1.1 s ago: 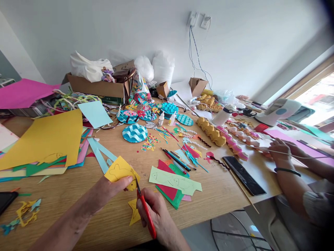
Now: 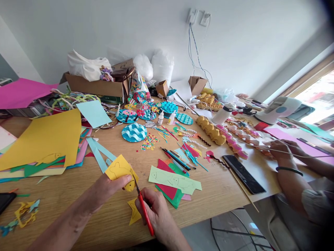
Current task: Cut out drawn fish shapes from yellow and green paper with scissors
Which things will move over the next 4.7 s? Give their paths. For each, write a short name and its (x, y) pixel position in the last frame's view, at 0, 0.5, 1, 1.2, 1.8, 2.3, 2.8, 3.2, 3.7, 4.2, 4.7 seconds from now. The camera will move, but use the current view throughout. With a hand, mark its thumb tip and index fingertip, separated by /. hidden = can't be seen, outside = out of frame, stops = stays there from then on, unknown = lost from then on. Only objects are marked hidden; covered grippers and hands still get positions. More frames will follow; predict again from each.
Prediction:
yellow paper piece with drawn fish: (122, 171) (123, 171) (123, 171) (124, 171) (128, 172) stops
left hand: (132, 174)/(135, 175) (133, 176)/(133, 179) (132, 173)/(132, 177) (132, 172)/(130, 177) (137, 173)/(132, 183) (138, 173)/(134, 182) (139, 173)/(135, 183) (140, 174)/(135, 182) (139, 175)/(135, 181) (138, 176)/(132, 186) (138, 177)/(136, 181)
right hand: (132, 199)/(145, 211) (136, 199)/(147, 210) (134, 198)/(146, 210) (132, 196)/(140, 210) (139, 191)/(136, 207) (138, 189)/(134, 204) (141, 189)/(133, 204) (138, 190)/(137, 206) (136, 190)/(138, 208) (135, 194)/(139, 209) (135, 194)/(141, 211)

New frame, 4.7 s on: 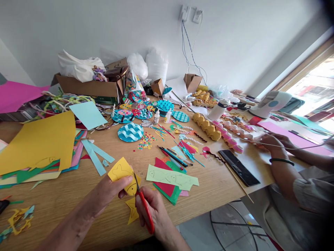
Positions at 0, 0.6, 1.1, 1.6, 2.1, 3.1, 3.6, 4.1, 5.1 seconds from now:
red-handled scissors: (144, 203) (143, 204) (144, 204) (144, 205) (144, 204) (145, 202) (150, 208) (146, 167) (147, 195)
yellow paper piece with drawn fish: (124, 174) (123, 175) (124, 175) (124, 177) (124, 177) (126, 175) (121, 170) (130, 173) (118, 160)
left hand: (134, 177)/(132, 181) (133, 178)/(130, 181) (133, 180)/(130, 185) (132, 182)/(131, 186) (131, 182)/(132, 184) (133, 180)/(132, 186) (129, 175)/(130, 176) (129, 180)/(132, 180) (117, 166)/(116, 167)
right hand: (131, 194)/(138, 210) (132, 197)/(140, 211) (135, 200)/(141, 214) (135, 199)/(145, 212) (134, 199)/(147, 212) (134, 196)/(144, 210) (141, 200)/(148, 216) (129, 173)/(139, 168) (134, 187)/(139, 200)

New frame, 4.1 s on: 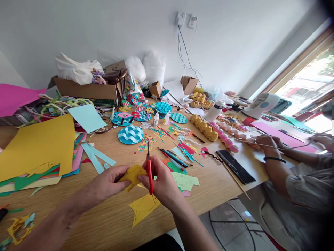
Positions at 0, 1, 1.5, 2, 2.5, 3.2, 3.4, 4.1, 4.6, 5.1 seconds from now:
red-handled scissors: (150, 169) (152, 197) (139, 203) (140, 203) (140, 205) (139, 207) (138, 207) stops
yellow paper piece with drawn fish: (134, 176) (122, 164) (125, 165) (124, 168) (124, 170) (124, 171) (124, 171) (126, 174) (127, 174) (128, 176)
left hand: (134, 182)/(136, 183) (121, 169)/(120, 170) (122, 171)/(122, 175) (124, 172)/(122, 177) (123, 175)/(123, 180) (123, 176)/(122, 181) (124, 176)/(123, 182) stops
right hand: (134, 176)/(143, 170) (139, 190)/(144, 202) (132, 203)/(139, 211) (131, 201)/(138, 211) (131, 203)/(139, 213) (130, 205)/(138, 215) (131, 206)/(139, 216) stops

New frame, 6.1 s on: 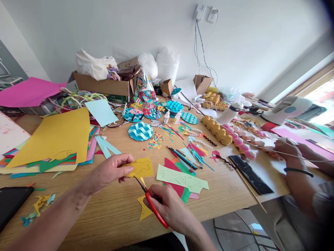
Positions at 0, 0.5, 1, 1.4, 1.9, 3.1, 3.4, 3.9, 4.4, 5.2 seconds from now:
left hand: (137, 169)/(133, 171) (141, 169)/(141, 168) (146, 169)/(141, 171) (146, 169)/(143, 173) (147, 169)/(145, 172) (148, 171)/(146, 178) (148, 172)/(145, 178) (147, 171)/(145, 177) (147, 172)/(144, 179) (146, 171)/(145, 175)
right hand: (145, 198)/(154, 208) (146, 191)/(148, 202) (146, 190)/(145, 203) (145, 190)/(145, 204) (146, 188)/(147, 204) (145, 192)/(152, 206) stops

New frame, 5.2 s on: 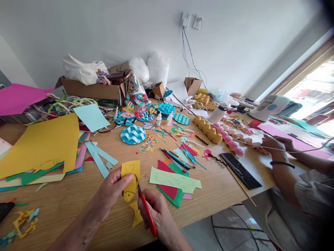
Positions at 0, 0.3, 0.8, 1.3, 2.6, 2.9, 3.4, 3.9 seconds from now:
red-handled scissors: (146, 206) (145, 207) (145, 207) (145, 207) (145, 208) (145, 208) (146, 209) (149, 215)
yellow paper piece with drawn fish: (130, 179) (131, 181) (130, 182) (130, 182) (131, 184) (130, 186) (133, 185) (138, 185)
right hand: (134, 197)/(144, 213) (133, 198)/(143, 212) (134, 198)/(144, 213) (133, 199)/(144, 213) (134, 200)/(144, 214) (133, 200)/(145, 214) (138, 196)/(136, 211) (140, 195)/(128, 209)

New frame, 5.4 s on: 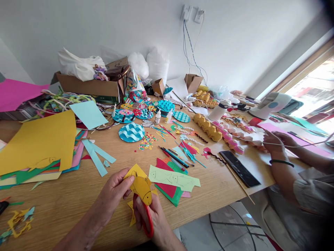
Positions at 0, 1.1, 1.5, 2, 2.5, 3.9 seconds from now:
yellow paper piece with drawn fish: (139, 184) (139, 187) (139, 188) (137, 189) (136, 191) (129, 200)
left hand: (137, 176)/(136, 183) (137, 177)/(137, 185) (137, 178)/(134, 187) (137, 176)/(134, 186) (136, 177)/(131, 187) (133, 182)/(131, 186)
right hand: (138, 196)/(135, 211) (135, 199)/(132, 208) (136, 200)/(128, 209) (135, 199)/(126, 210) (133, 197)/(125, 209) (131, 204)/(140, 220)

